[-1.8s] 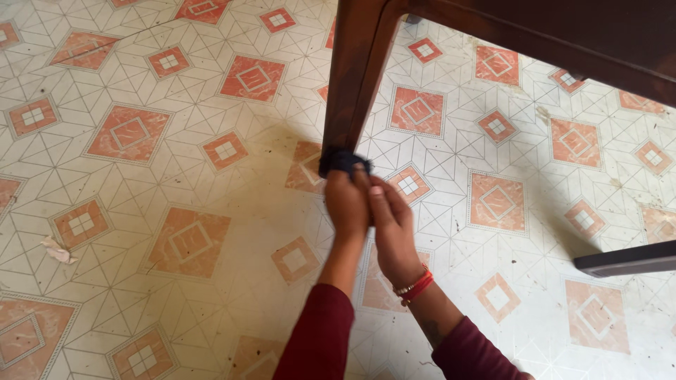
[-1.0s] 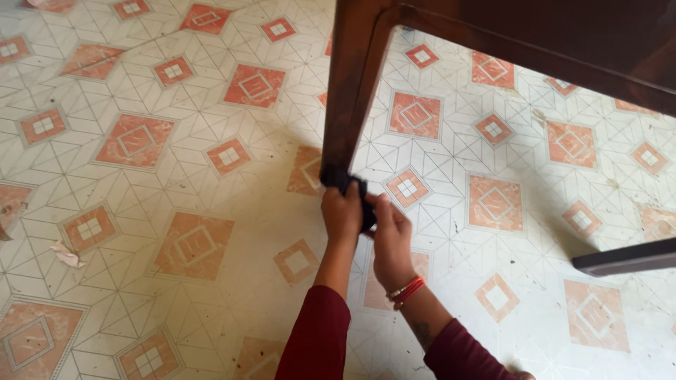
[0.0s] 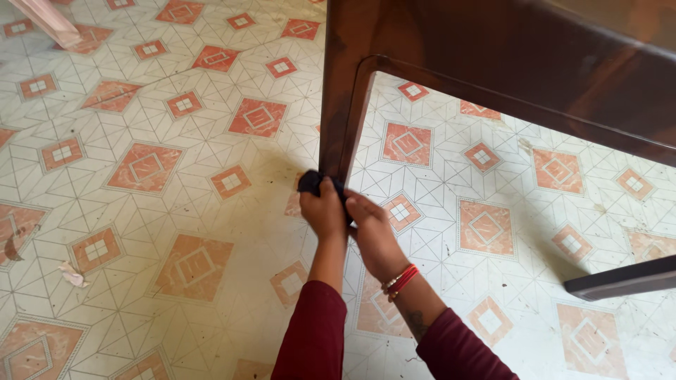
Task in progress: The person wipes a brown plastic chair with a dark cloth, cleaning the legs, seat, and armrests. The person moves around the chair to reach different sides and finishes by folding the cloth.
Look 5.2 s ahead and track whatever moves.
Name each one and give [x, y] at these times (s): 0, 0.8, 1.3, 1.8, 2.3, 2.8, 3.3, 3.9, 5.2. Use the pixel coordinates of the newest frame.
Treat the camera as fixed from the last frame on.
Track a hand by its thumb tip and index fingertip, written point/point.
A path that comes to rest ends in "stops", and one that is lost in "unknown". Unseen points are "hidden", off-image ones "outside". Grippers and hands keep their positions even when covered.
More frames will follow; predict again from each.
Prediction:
dark navy cloth: [320, 185] [309, 154] [343, 31] outside outside outside [583, 61] outside outside
left hand: [324, 178]/[323, 176] [321, 151]/[319, 156] [383, 41]/[366, 30] [415, 6]/outside [454, 42]/outside [422, 23]/outside [561, 93]/[543, 101] outside outside
right hand: [353, 199]/[341, 192] [347, 171]/[334, 165] [405, 93]/[393, 73] [436, 108]/[407, 94] [468, 134]/[438, 123] [487, 129]/[456, 122] outside outside outside

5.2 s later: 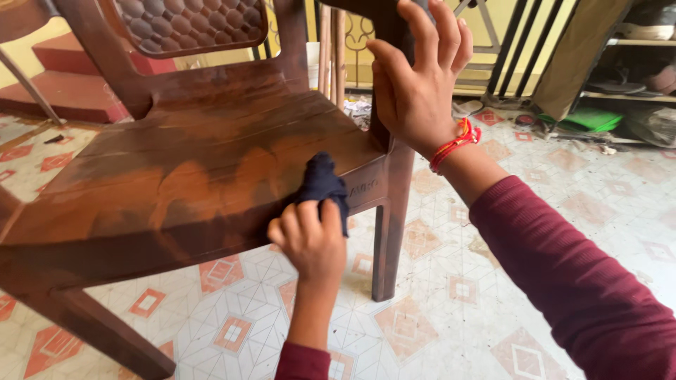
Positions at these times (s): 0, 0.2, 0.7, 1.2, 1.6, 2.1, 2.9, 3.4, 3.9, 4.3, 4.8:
dark navy cloth: [322, 188] [384, 169] [464, 126] [463, 123] [489, 4] [345, 84] [36, 222] outside [73, 234] [175, 167] [133, 288]
left hand: [331, 199]/[330, 202] [391, 183]/[388, 189] [451, 121]/[444, 124] [456, 119]/[451, 108] [457, 8]/[456, 8] [325, 71]/[334, 44] [0, 188]/[3, 153] outside outside [78, 213]/[126, 217] [30, 209]/[104, 200]
right hand: [379, 68]/[371, 46] [395, 66]/[391, 38] [501, 11]/outside [516, 37]/[502, 32] [507, 35]/[490, 31] [410, 35]/[421, 3] [17, 223]/outside outside [102, 256]/[38, 233] [195, 181]/[178, 115] [161, 298]/[93, 292]

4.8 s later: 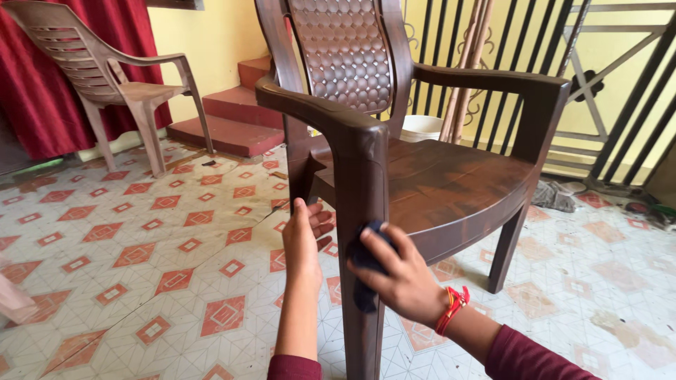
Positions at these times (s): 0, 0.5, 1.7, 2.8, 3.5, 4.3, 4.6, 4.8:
dark navy cloth: [368, 262] [312, 216] [286, 260] [446, 277] [466, 267] [468, 267] [465, 266] [463, 264]
dark brown plastic armchair: [423, 179] [423, 179] [423, 179] [431, 187] [437, 189] [377, 179] [353, 184] [348, 186]
left hand: [297, 202]/[322, 206] [273, 199]/[299, 199] [253, 215]/[269, 212] [326, 175]/[338, 205] [361, 179]/[373, 204] [415, 199]/[419, 233] [426, 203]/[429, 238] [430, 204]/[431, 242]
right hand: [375, 275]/[353, 256] [327, 211]/[311, 190] [309, 267]/[293, 250] [450, 245]/[433, 255] [469, 236]/[460, 245] stops

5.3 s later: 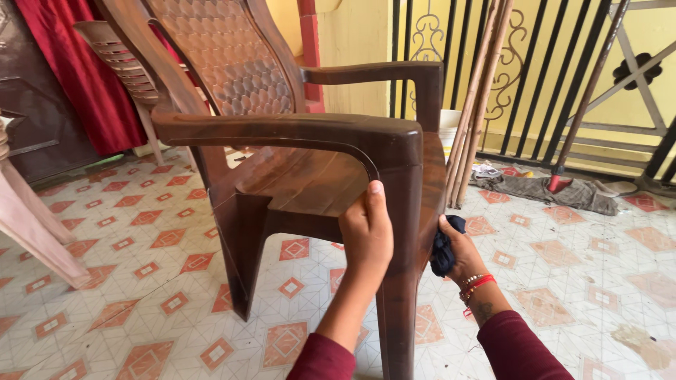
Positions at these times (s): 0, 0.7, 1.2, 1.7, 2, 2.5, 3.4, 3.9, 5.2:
dark navy cloth: [445, 246] [447, 159] [359, 233] [348, 277] [349, 250] [376, 333] [411, 332] [412, 356] [411, 360]
left hand: [373, 185]/[381, 217] [318, 166]/[360, 192] [283, 152]/[321, 170] [307, 173]/[350, 176] [307, 177]/[346, 184] [351, 218]/[360, 241] [348, 297]/[351, 320] [347, 283]/[356, 303] [339, 311]/[340, 333]
right hand: [441, 215]/[435, 223] [418, 161]/[452, 130] [359, 247]/[334, 237] [358, 307]/[341, 295] [363, 262]/[337, 249] [373, 358]/[364, 350] [418, 355]/[403, 345] outside/[395, 368] [402, 379]/[399, 374]

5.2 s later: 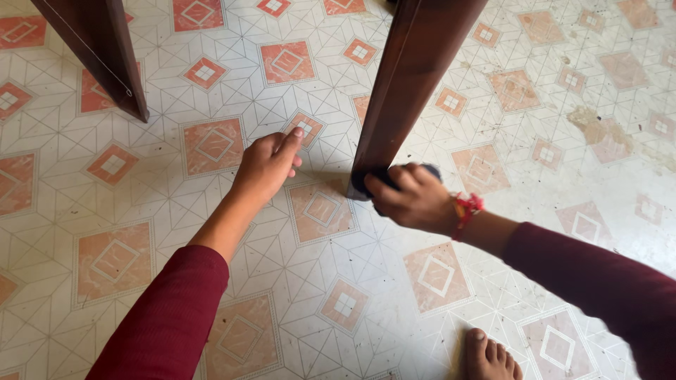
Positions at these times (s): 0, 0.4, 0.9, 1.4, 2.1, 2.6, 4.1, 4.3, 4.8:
dark navy cloth: [389, 184] [376, 188] [371, 197] [371, 193] [407, 203] [391, 209] [396, 186] [405, 164] [390, 193]
left hand: [301, 131]/[301, 156] [316, 147]/[305, 175] [321, 152]/[305, 184] [321, 159]/[309, 184] [385, 160]/[350, 130] [416, 152]/[386, 135] [406, 158]/[378, 152] [393, 151]/[365, 174] [392, 123]/[374, 138]
right hand: [376, 203]/[374, 198] [366, 199]/[356, 194] [360, 218]/[354, 209] [356, 214]/[351, 207] [403, 190]/[400, 180] [393, 198]/[388, 190] [403, 162]/[400, 158] [411, 150]/[409, 140] [397, 170]/[391, 162]

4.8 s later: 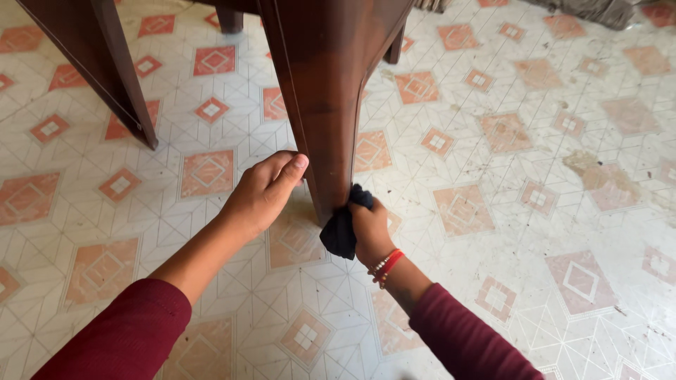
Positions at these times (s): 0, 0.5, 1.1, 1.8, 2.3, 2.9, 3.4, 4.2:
dark navy cloth: [344, 224] [329, 146] outside hidden outside [145, 130] [153, 175] [170, 176]
dark brown plastic armchair: [322, 42] [322, 42] [322, 42] [322, 42] [322, 42] outside outside outside
left hand: [300, 157]/[302, 170] [233, 50]/[249, 109] outside unknown
right hand: [351, 203]/[348, 195] [339, 106]/[338, 94] unknown

